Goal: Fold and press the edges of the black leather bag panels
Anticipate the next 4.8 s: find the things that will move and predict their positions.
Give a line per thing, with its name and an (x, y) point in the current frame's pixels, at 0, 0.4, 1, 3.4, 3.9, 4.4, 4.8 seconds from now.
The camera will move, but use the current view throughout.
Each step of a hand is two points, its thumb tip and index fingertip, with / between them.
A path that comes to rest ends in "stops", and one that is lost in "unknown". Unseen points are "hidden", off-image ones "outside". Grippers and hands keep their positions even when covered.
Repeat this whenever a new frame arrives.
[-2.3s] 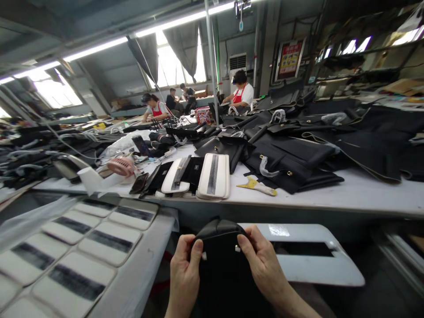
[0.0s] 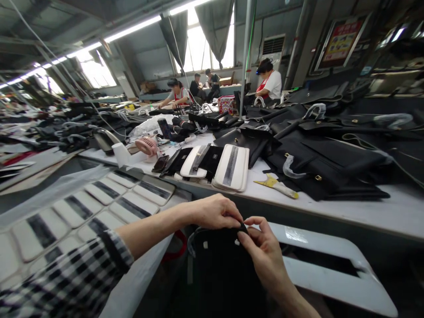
black leather panel with metal studs: (225, 276) (220, 277) (217, 279) (211, 279) (228, 266) (209, 299) (202, 308)
black-edged bag panel with white striped lining: (228, 226) (227, 229) (226, 230) hidden hidden (203, 247) (212, 241)
left hand: (238, 228)/(247, 230) (233, 241)/(237, 237) (223, 239)/(223, 243) unknown
right hand: (239, 232)/(245, 226) (237, 232)/(243, 228) (233, 235)/(234, 225) (230, 238)/(234, 236) (234, 224)/(239, 222) (225, 250)/(226, 264) (223, 262)/(220, 279)

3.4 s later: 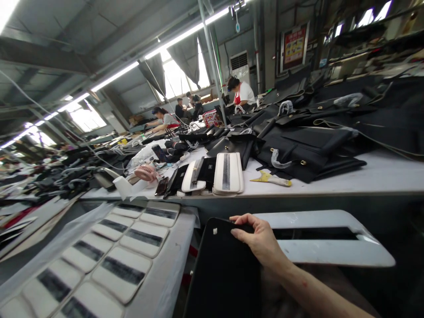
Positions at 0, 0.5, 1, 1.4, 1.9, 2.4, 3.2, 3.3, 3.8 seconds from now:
black leather panel with metal studs: (224, 269) (235, 252) (225, 286) (222, 298) (225, 303) (228, 310) (226, 316) outside outside
black-edged bag panel with white striped lining: hidden hidden (212, 244) (219, 238) (219, 240) (228, 240) (230, 249) (221, 268) (223, 254)
right hand: (233, 230)/(237, 229) (233, 216)/(236, 214) (231, 241)/(233, 252) (231, 252)/(231, 266) (231, 252)/(220, 249) (234, 262)/(225, 266) (233, 290)/(233, 310) outside (237, 294)/(227, 276)

